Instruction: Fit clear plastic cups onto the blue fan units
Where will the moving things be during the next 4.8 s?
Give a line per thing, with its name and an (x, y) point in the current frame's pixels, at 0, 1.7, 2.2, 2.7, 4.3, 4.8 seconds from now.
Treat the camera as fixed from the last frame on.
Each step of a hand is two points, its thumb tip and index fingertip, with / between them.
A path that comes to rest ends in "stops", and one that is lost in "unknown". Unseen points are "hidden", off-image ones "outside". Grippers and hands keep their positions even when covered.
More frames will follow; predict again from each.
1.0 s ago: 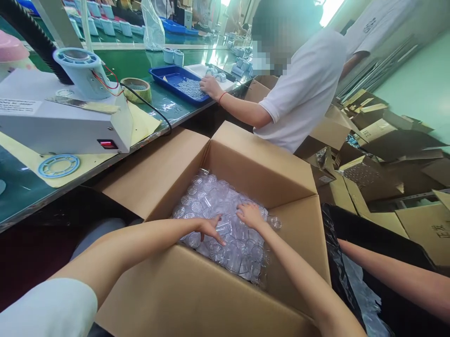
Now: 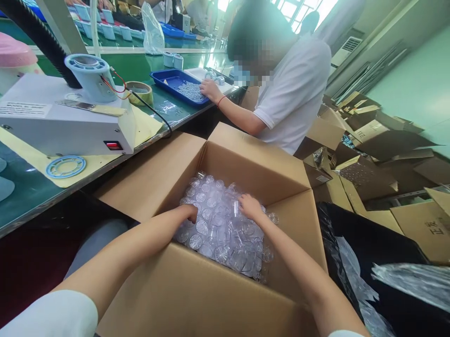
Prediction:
clear plastic bag of cups: (224, 227) (230, 215) (264, 224) (264, 229) (207, 213) (204, 221)
left hand: (205, 212)/(203, 211) (199, 204)/(202, 205) unknown
right hand: (238, 207)/(240, 204) (208, 230)/(207, 231) (237, 200)/(234, 198) (289, 196)/(283, 193) (177, 233)/(173, 224) (189, 211)/(190, 208)

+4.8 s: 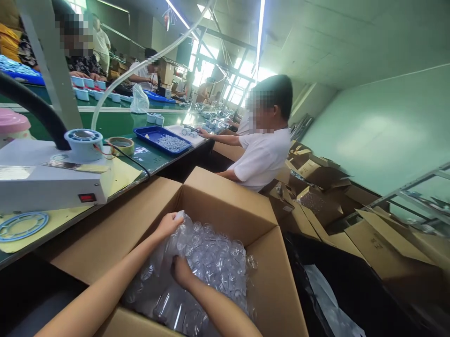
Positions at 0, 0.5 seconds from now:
left hand: (186, 218)/(180, 224) (177, 234)/(182, 231)
right hand: (164, 265)/(166, 261) (187, 261)/(189, 262)

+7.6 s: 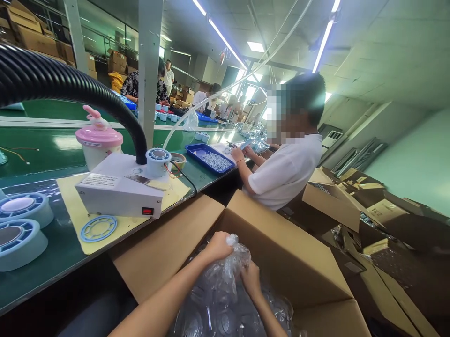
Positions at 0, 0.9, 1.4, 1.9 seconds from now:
clear plastic bag of cups: (225, 290) (220, 284) (217, 277) (220, 276)

